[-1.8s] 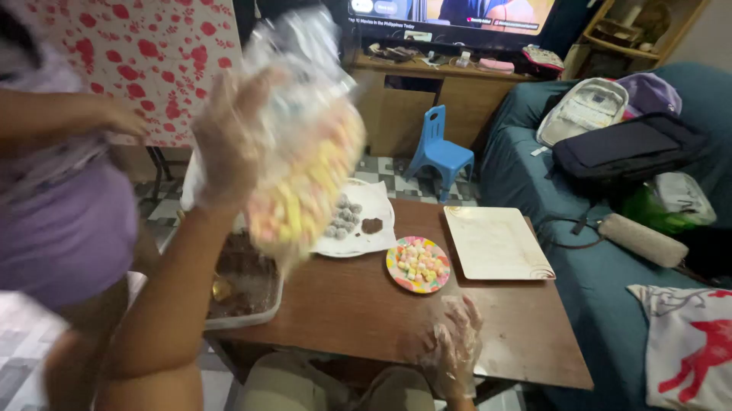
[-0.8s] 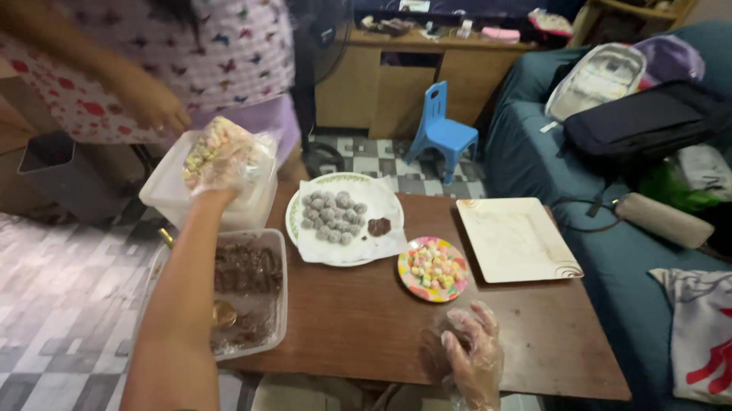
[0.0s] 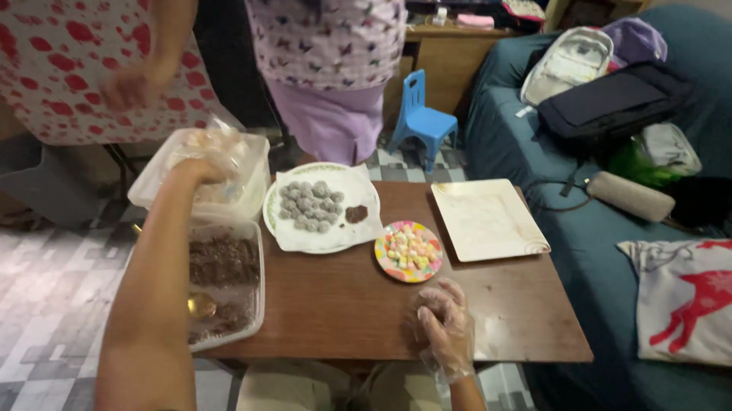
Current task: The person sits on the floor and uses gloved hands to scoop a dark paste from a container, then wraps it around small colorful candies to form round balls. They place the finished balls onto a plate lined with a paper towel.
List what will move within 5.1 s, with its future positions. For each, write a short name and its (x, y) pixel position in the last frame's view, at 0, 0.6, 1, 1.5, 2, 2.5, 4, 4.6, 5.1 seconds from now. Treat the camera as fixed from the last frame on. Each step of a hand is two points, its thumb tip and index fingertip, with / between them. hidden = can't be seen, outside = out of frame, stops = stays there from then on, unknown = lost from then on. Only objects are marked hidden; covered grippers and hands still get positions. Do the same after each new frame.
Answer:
clear plastic bag of marshmallows: (215, 158) (206, 163) (210, 164) (212, 168) (213, 164) (207, 170) (213, 172) stops
left hand: (240, 174)/(219, 164) (229, 196)/(226, 189) (244, 187)/(234, 171) (219, 143)/(213, 152) (249, 148)/(216, 115) (248, 171)/(248, 159) (307, 226)/(288, 202) (315, 210)/(296, 191) (316, 209)/(314, 192)
right hand: (424, 311)/(426, 297) (420, 312)/(418, 300) (422, 312)/(421, 301) (424, 311)/(421, 302) (425, 313)/(423, 302) (422, 311)/(420, 303) (381, 224)/(376, 217) (354, 221)/(357, 208) (353, 220)/(352, 212)

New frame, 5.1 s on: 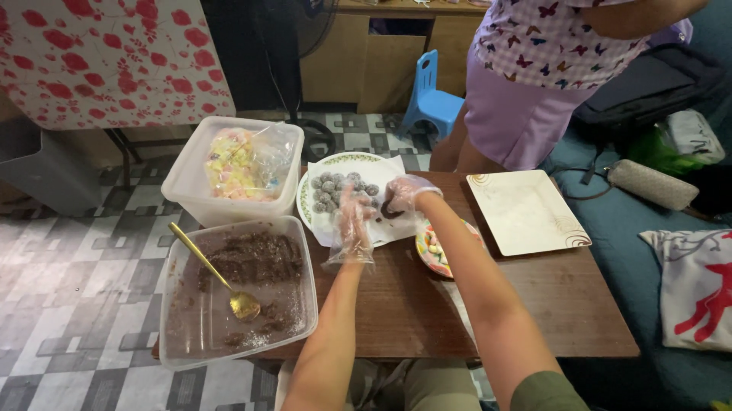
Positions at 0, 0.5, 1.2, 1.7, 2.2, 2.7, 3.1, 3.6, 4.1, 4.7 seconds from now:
flat piece of dark chocolate paste: (390, 209) (400, 206) (400, 207) (409, 185) (370, 227) stops
left hand: (354, 202)/(349, 183) (387, 212)/(383, 198) (391, 216)/(393, 201) (382, 212)/(388, 195) (336, 211)/(366, 188) (332, 211)/(365, 187) stops
right hand: (389, 212)/(387, 203) (403, 210)/(396, 201) (399, 207)/(394, 201) (411, 185)/(409, 175) (374, 223)/(365, 209) (364, 282)/(350, 263) (461, 243)/(464, 231) (464, 253)/(464, 246) (459, 234)/(457, 230) (452, 240)/(454, 234)

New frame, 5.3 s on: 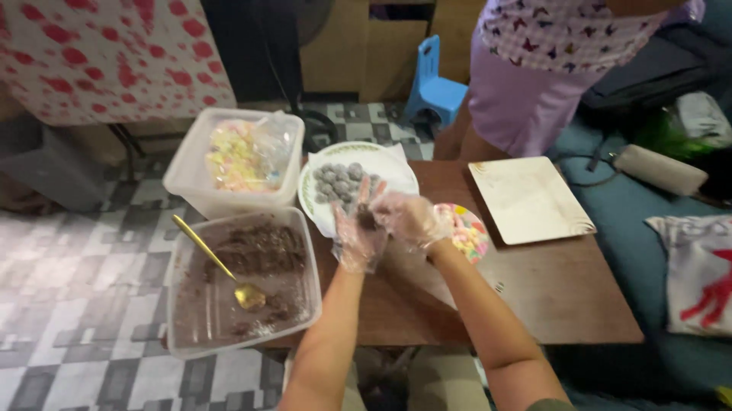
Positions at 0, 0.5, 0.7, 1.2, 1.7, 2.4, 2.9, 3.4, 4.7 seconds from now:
right hand: (378, 215)/(375, 204) (369, 215)/(368, 200) (367, 211)/(369, 200) (373, 211)/(367, 206) (373, 211)/(367, 202) (364, 223)/(366, 214) (371, 229)/(374, 222) (376, 217)/(372, 208) (368, 213)/(369, 206)

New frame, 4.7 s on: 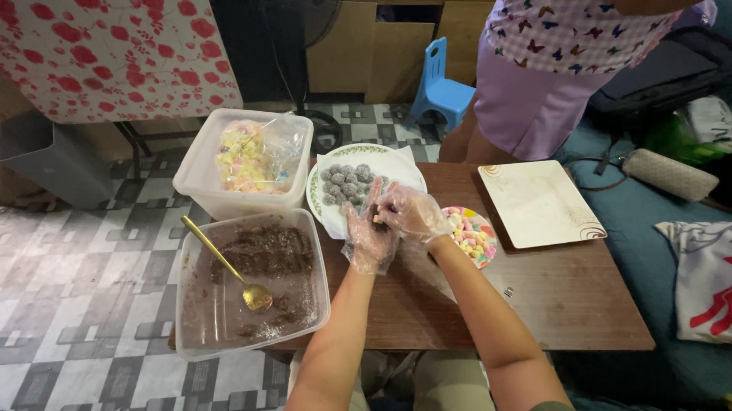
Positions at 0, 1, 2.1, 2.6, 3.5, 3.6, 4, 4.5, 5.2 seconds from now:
right hand: (378, 215)/(379, 209) (375, 223)/(371, 212) (478, 237)/(478, 230) (478, 250)/(476, 235) (476, 224)/(472, 218) (472, 221)/(469, 215) (470, 238)/(474, 235) (474, 239)/(474, 240) (382, 221)/(382, 215)

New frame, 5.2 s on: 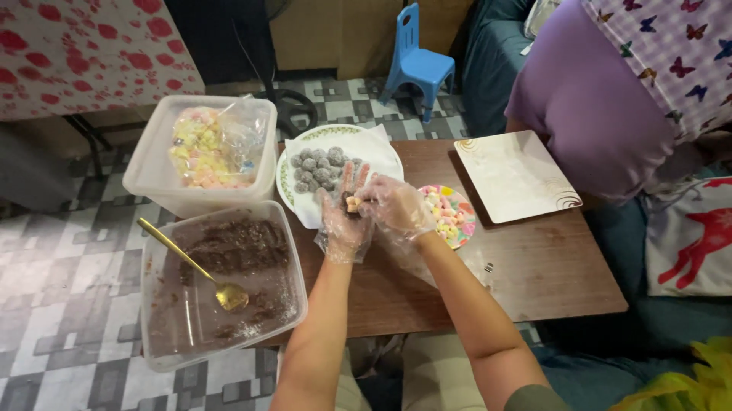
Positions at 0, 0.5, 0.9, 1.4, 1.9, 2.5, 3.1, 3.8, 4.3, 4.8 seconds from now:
left hand: (319, 189)/(348, 166) (342, 179)/(353, 159) (343, 181)/(354, 162) (342, 181)/(352, 162) (329, 186)/(341, 164) (324, 184)/(342, 162) (334, 183)/(343, 164) (348, 179)/(354, 164) (342, 186)/(348, 168) (345, 186)/(344, 169)
right hand: (360, 206)/(360, 200) (362, 203)/(359, 198) (364, 203)/(361, 197) (349, 208)/(346, 192) (337, 236)/(330, 203) (347, 224)/(336, 200) (346, 220)/(341, 203) (352, 210)/(351, 205) stops

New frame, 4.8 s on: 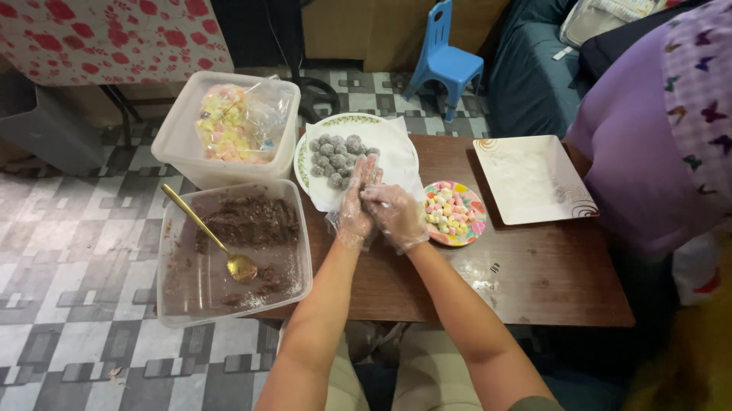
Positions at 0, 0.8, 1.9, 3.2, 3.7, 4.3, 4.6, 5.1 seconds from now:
flat piece of dark chocolate paste: hidden (368, 195) (370, 195) (379, 194) stops
left hand: (360, 175)/(361, 159) (359, 174)/(364, 155) (362, 174)/(368, 156) (387, 201)/(374, 155) (384, 201)/(373, 156) (382, 199)/(372, 156) (377, 192)/(369, 156) (377, 194)/(369, 157)
right hand: (363, 200)/(361, 197) (379, 194)/(373, 181) (380, 193)/(380, 188) (377, 196)/(384, 182) (382, 196)/(382, 186) (382, 198)/(380, 184) (376, 201)/(380, 181) (381, 204)/(382, 190)

